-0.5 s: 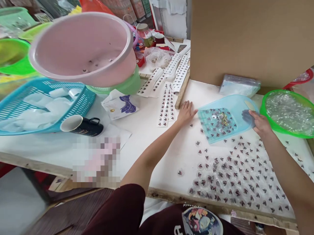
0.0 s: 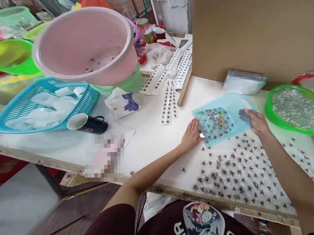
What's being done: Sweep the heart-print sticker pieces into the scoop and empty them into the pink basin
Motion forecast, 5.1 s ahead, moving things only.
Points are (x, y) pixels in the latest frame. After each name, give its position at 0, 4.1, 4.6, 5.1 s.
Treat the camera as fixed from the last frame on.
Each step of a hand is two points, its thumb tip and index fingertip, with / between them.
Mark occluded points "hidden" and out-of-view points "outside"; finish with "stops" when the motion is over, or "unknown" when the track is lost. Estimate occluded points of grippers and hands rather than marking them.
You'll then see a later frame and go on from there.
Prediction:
translucent blue plastic scoop: (224, 117) outside outside outside
heart-print sticker pieces: (213, 125) (253, 169) (253, 169) (247, 166)
left hand: (205, 133)/(199, 118) (192, 149)/(191, 134) (224, 149)/(224, 134) (285, 149)/(287, 137)
right hand: (244, 109)/(246, 110) outside unknown

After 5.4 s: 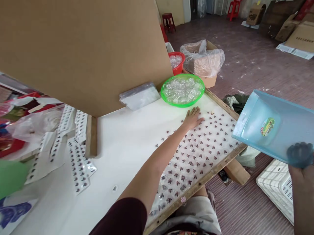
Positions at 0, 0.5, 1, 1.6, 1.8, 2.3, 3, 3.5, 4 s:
translucent blue plastic scoop: (275, 129) (275, 126) (282, 133) (283, 133) (287, 134) (303, 143) (303, 143) (293, 133) (282, 122)
heart-print sticker pieces: (194, 151) (194, 153) (196, 152) (192, 155) (192, 154) (188, 156) (184, 152) (180, 160) (184, 152)
left hand: (203, 118)/(200, 109) (217, 127)/(215, 117) (214, 122)/(210, 113) (209, 127)/(207, 119) (213, 131)/(210, 121) (214, 138)/(212, 125) (238, 139)/(240, 130) (219, 134)/(218, 127) (225, 141)/(224, 127)
right hand: (313, 148)/(305, 147) outside/(305, 148) outside outside outside outside outside unknown

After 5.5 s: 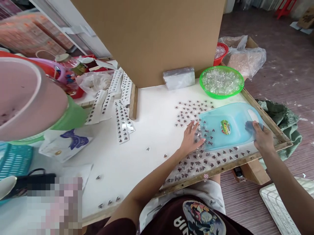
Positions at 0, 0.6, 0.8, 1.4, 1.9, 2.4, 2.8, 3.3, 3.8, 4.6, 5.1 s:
translucent blue plastic scoop: (231, 126) (231, 129) (242, 129) (245, 124) (236, 125) (233, 124) (228, 124) (233, 125) (228, 123) (216, 123) (213, 124)
heart-print sticker pieces: (201, 140) (202, 139) (202, 139) (205, 136) (200, 137) (198, 136) (201, 134) (205, 135) (202, 136) (191, 140) (198, 132)
left hand: (205, 138)/(199, 122) (220, 128)/(222, 114) (196, 107)/(195, 99) (214, 116)/(215, 107) (205, 115)/(205, 107) (196, 113)/(198, 107) (204, 116)/(207, 111) (211, 106)/(212, 103) (204, 114)/(205, 110) (176, 134)/(172, 122) (189, 125)/(189, 119)
right hand: (252, 120)/(250, 124) (254, 127)/(252, 130) (268, 131)/(267, 133) (273, 124)/(269, 129) (261, 126)/(257, 130) (256, 124)/(253, 129) (251, 124)/(246, 128) (257, 125)/(251, 130) (250, 123)/(247, 128) (236, 120)/(235, 124) (233, 120)/(232, 125)

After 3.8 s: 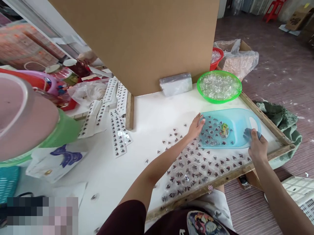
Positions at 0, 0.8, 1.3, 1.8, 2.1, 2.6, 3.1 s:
translucent blue plastic scoop: (230, 129) (218, 129) (214, 130) (215, 129) (211, 125) (131, 87) outside
heart-print sticker pieces: (204, 142) (194, 146) (202, 138) (204, 134) (200, 125) (117, 95) outside
left hand: (204, 120)/(205, 116) (177, 142)/(172, 130) (190, 132)/(189, 126) (205, 130)/(205, 120) (154, 134)/(160, 129) (159, 155)/(153, 145) (164, 155)/(156, 143)
right hand: (253, 127)/(249, 132) (238, 125)/(236, 129) (235, 125)/(234, 131) (240, 127)/(236, 130) (235, 123)/(231, 126) (161, 74)/(151, 77) outside

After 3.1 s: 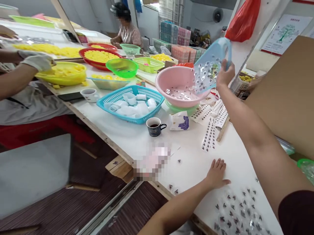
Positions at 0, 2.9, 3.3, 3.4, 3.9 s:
heart-print sticker pieces: (205, 77) (252, 221) stops
left hand: (233, 182)/(227, 164) (142, 144)/(142, 144) (157, 143)/(157, 141) (181, 162)/(182, 162) (206, 192)/(216, 176)

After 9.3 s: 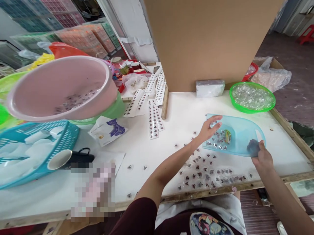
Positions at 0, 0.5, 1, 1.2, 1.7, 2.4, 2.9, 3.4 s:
translucent blue plastic scoop: (233, 135) (246, 137) (229, 135) (224, 134) (222, 134) (221, 134) (221, 134) (214, 136)
heart-print sticker pieces: (217, 140) (227, 138) (212, 142) (209, 140) (208, 141) (206, 140) (206, 142) (199, 144)
left hand: (221, 123)/(222, 118) (211, 123)/(213, 119) (193, 139)/(191, 127) (199, 137)/(196, 124) (207, 136)/(206, 127) (199, 133)/(197, 126) (193, 149)/(189, 131) (197, 155)/(189, 137)
right hand: (260, 140)/(254, 142) (275, 140)/(268, 143) (252, 131)/(248, 135) (246, 129)/(243, 134) (244, 130)/(241, 135) (242, 130)/(239, 135) (243, 128)/(240, 133) (234, 130)/(232, 134)

